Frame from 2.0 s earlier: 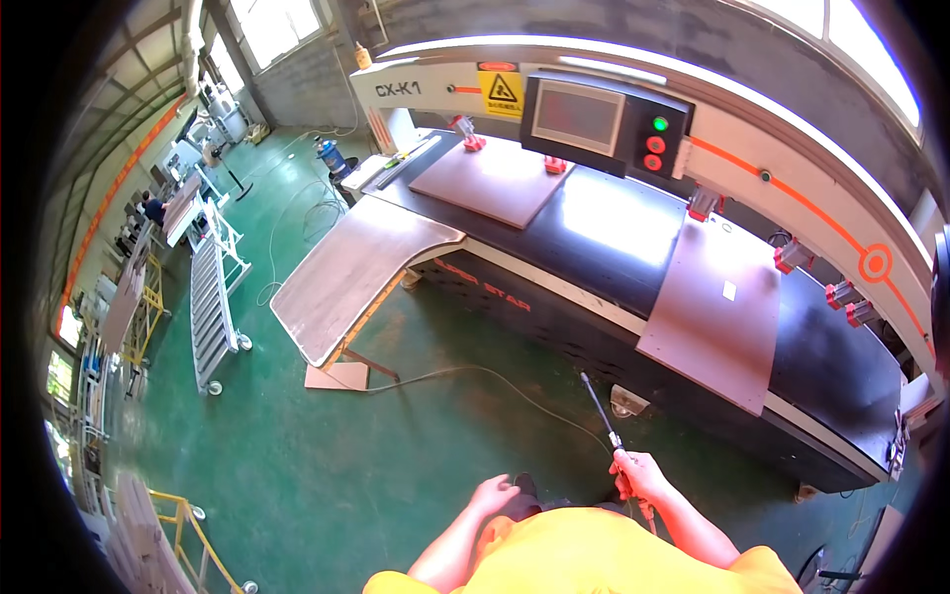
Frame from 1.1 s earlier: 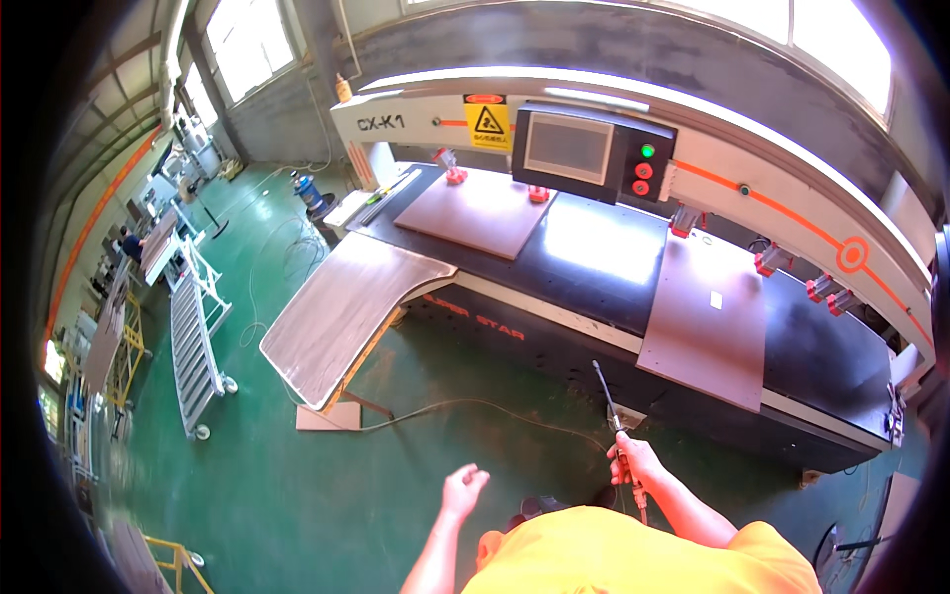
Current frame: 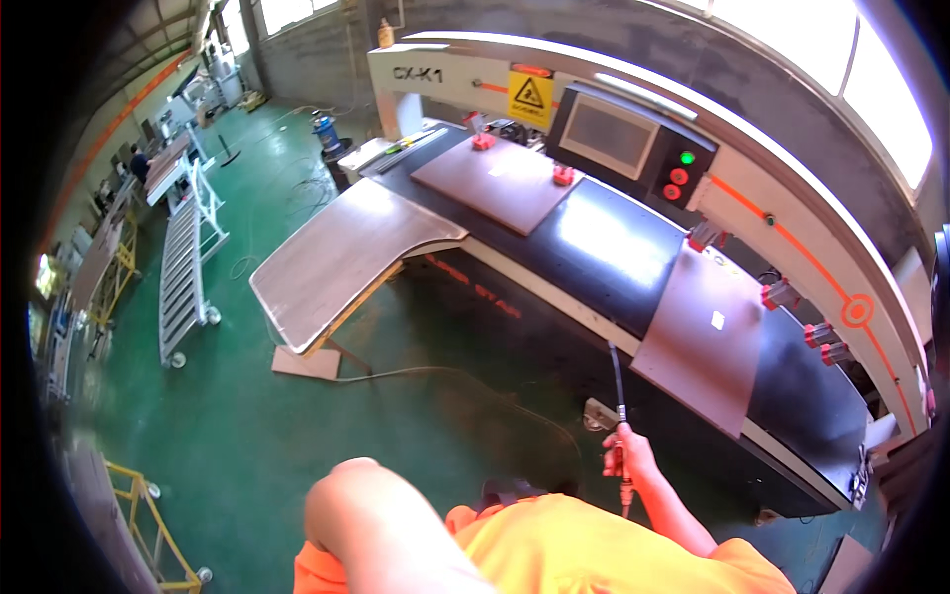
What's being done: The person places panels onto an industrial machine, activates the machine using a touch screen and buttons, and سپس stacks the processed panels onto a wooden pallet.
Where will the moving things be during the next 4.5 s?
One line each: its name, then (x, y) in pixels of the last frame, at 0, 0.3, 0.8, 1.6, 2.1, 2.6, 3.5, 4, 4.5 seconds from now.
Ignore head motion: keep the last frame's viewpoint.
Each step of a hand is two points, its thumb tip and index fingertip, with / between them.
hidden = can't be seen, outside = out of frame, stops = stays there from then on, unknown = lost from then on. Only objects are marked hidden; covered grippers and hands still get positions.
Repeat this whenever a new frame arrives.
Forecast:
air blow gun with hose: (622, 419) (644, 407) (747, 334) (734, 333) (603, 299) (540, 278) (581, 271) (568, 276) (513, 269)
brown panel with white label: (496, 181) (496, 181) (496, 181) (496, 181) (491, 169) (487, 172) (475, 239) (469, 231) (472, 208)
left hand: outside outside (493, 477)/(487, 472) (508, 364)/(501, 359) (527, 247)/(516, 233) (512, 277)/(491, 269) (431, 350)/(433, 345) (434, 287)/(421, 281) (418, 197)/(417, 186)
right hand: (623, 424)/(607, 445) (648, 406)/(628, 427) (755, 329)/(731, 342) (742, 326)/(724, 340) (606, 299)/(600, 324) (545, 270)/(542, 295) (576, 279)/(583, 286) (553, 281)/(554, 291) (514, 268)/(502, 289)

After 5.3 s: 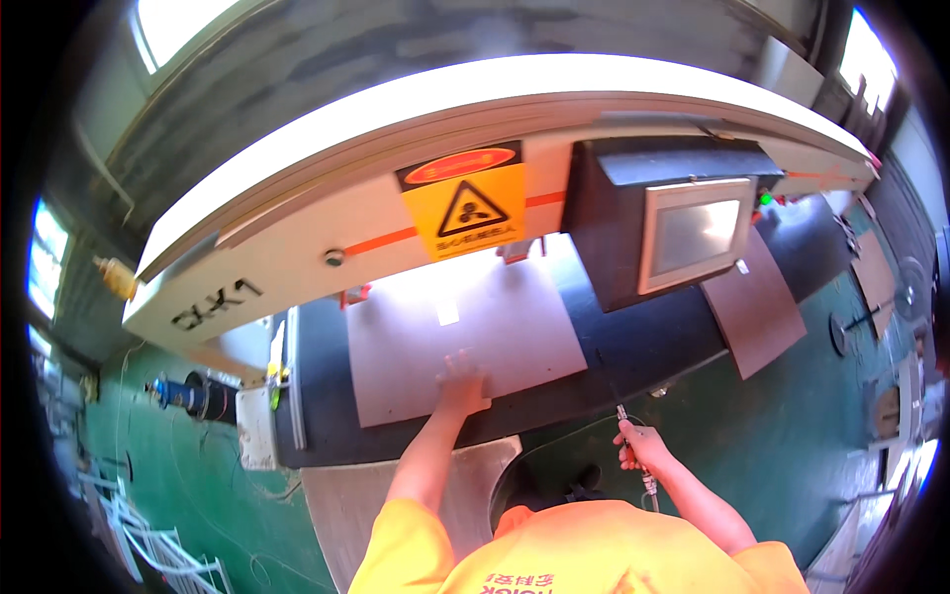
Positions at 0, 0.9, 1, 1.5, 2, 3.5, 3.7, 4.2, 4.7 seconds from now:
air blow gun with hose: (623, 422) (738, 428) (718, 424) (739, 410) (623, 458) (725, 442) (739, 437) (741, 444) (743, 445)
left hand: (485, 403)/(480, 368) (455, 409)/(451, 362) (453, 409)/(449, 361) (451, 415)/(449, 368) (463, 408)/(461, 367) (544, 468)/(535, 454) (570, 454)/(560, 451) (320, 300)/(298, 286) (336, 278)/(331, 270)
right hand: (625, 422)/(620, 445) (735, 432)/(716, 447) (717, 431)/(699, 449) (740, 417)/(722, 433) (628, 468)/(630, 482) (727, 451)/(708, 462) (741, 445)/(723, 456) (743, 443)/(726, 455) (744, 451)/(724, 461)

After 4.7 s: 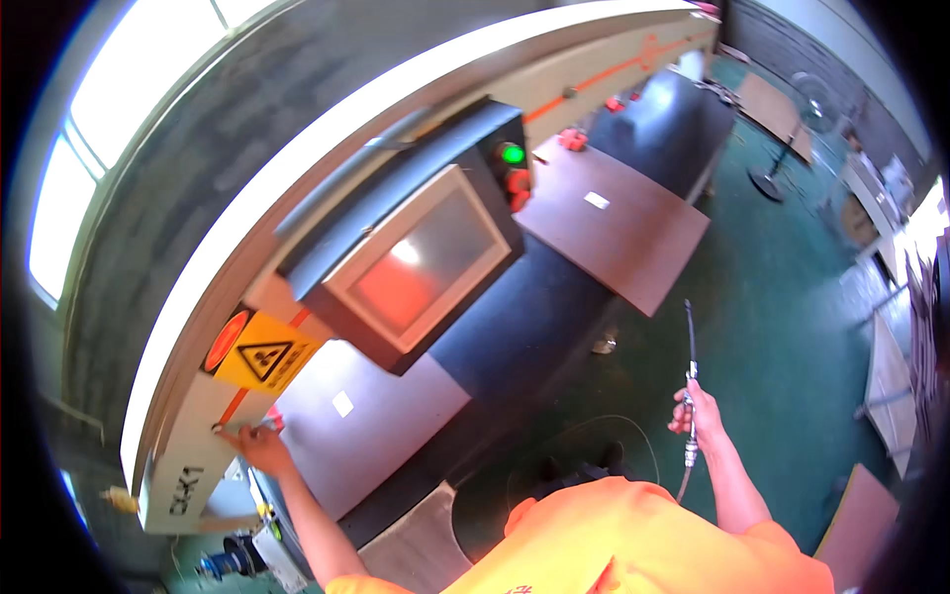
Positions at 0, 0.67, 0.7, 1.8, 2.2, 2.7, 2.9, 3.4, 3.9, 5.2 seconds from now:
air blow gun with hose: (692, 374) (723, 368) (722, 381) (731, 236) (693, 183) (729, 222) (744, 224) (708, 219) (689, 199) (708, 187)
brown panel with colorful stickers: (612, 220) (612, 220) (612, 220) (638, 217) (621, 201) (623, 181) (623, 181) (607, 200) (595, 185) (593, 175)
red and silver sliding clamp: (573, 138) (573, 138) (573, 138) (573, 138) (573, 138) (586, 131) (597, 121) (607, 111) stops
left hand: (255, 431)/(250, 426) (518, 400)/(510, 399) (545, 388)/(538, 388) (652, 294)/(652, 297) (660, 274)/(652, 280) (604, 140)/(580, 127) (612, 129)/(595, 116) (659, 266)/(632, 239) (633, 240)/(611, 217) (653, 218)/(633, 200)
right hand: (695, 380)/(680, 398) (733, 372)/(730, 387) (731, 383)/(733, 397) (732, 234)/(735, 247) (696, 183)/(695, 197) (734, 220)/(729, 236) (746, 222)/(741, 238) (713, 213)/(720, 227) (695, 197)/(698, 214) (713, 186)/(714, 203)

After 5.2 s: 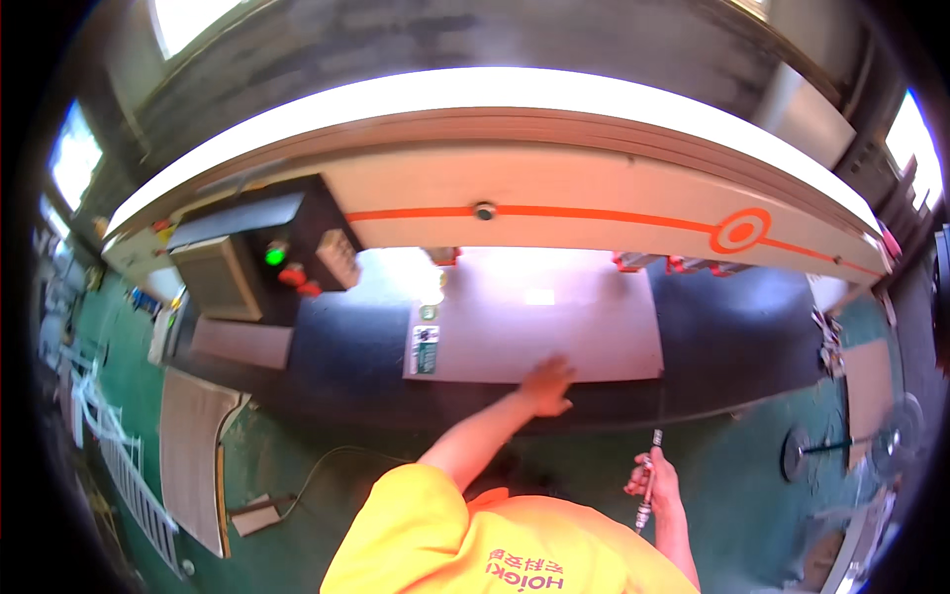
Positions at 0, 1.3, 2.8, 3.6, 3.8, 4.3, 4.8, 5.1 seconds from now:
air blow gun with hose: (656, 443) (445, 533) (385, 533) (426, 499) (432, 487) (452, 477) (476, 457) (522, 346)
right hand: (660, 448)/(641, 462) (451, 538)/(456, 552) (391, 542)/(404, 554) (429, 506)/(438, 519) (436, 496)/(448, 509) (458, 482)/(469, 498) (484, 459)/(490, 477) (526, 355)/(513, 377)

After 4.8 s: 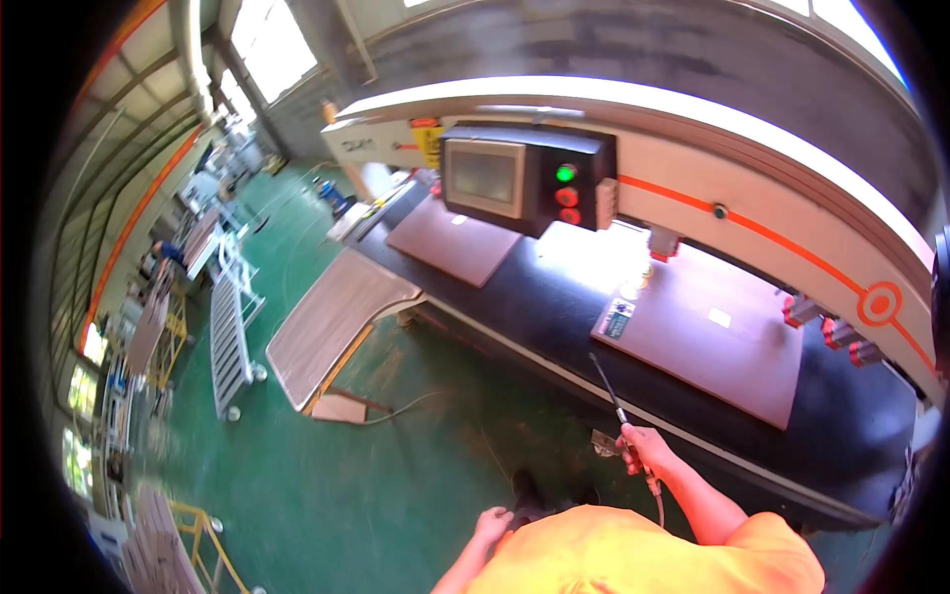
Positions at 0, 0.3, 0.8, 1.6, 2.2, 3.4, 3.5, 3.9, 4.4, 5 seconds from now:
air blow gun with hose: (622, 419) (705, 329) (703, 294) (563, 368) (547, 335) (247, 381) (221, 398) (191, 449) (206, 541) (200, 563)
brown panel with white label: (453, 238) (453, 238) (453, 238) (437, 229) (436, 247) (178, 464) (166, 485) (166, 535) (206, 591) outside
left hand: (509, 515)/(503, 512) (490, 531)/(487, 532) (489, 499)/(484, 499) (475, 292)/(444, 314) (453, 328)/(459, 332) (242, 575)/(257, 579) (234, 589)/(250, 593) outside outside outside
right hand: (629, 422)/(623, 443) (706, 336)/(687, 354) (709, 290)/(689, 311) (561, 373)/(558, 392) (546, 338)/(549, 357) (248, 408)/(252, 402) (224, 424)/(228, 418) (198, 469)/(199, 462) (212, 548)/(213, 545) (204, 569)/(205, 567)

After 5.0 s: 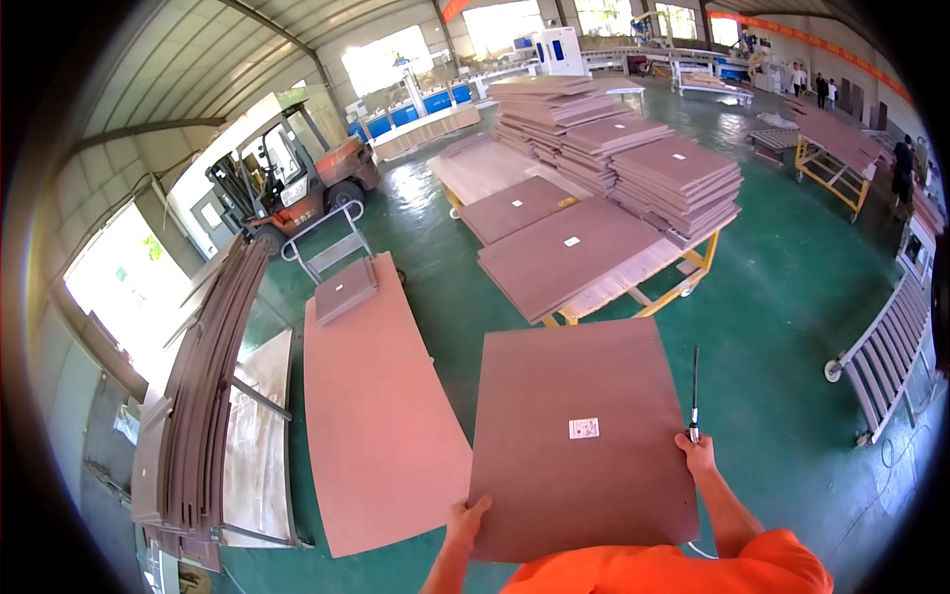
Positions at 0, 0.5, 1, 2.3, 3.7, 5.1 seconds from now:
air blow gun with hose: (693, 429) (584, 303) (545, 266) (501, 266) (544, 333) (521, 276)
brown panel with white label: (579, 432) (498, 309) (476, 243) (515, 204) (529, 189) hidden
smaller brown panel with white label: (678, 159) (678, 159) (678, 159) (678, 159) (678, 165) (443, 187)
left hand: (488, 497)/(488, 499) (434, 360)/(437, 369) (425, 264)/(425, 272) (472, 239)/(486, 228) (663, 179)/(654, 197) (413, 197)/(421, 198)
right hand: (677, 438)/(684, 445) (575, 312)/(581, 317) (533, 271)/(534, 275) (491, 265)/(491, 271) (536, 328)/(524, 332) (517, 271)/(516, 282)

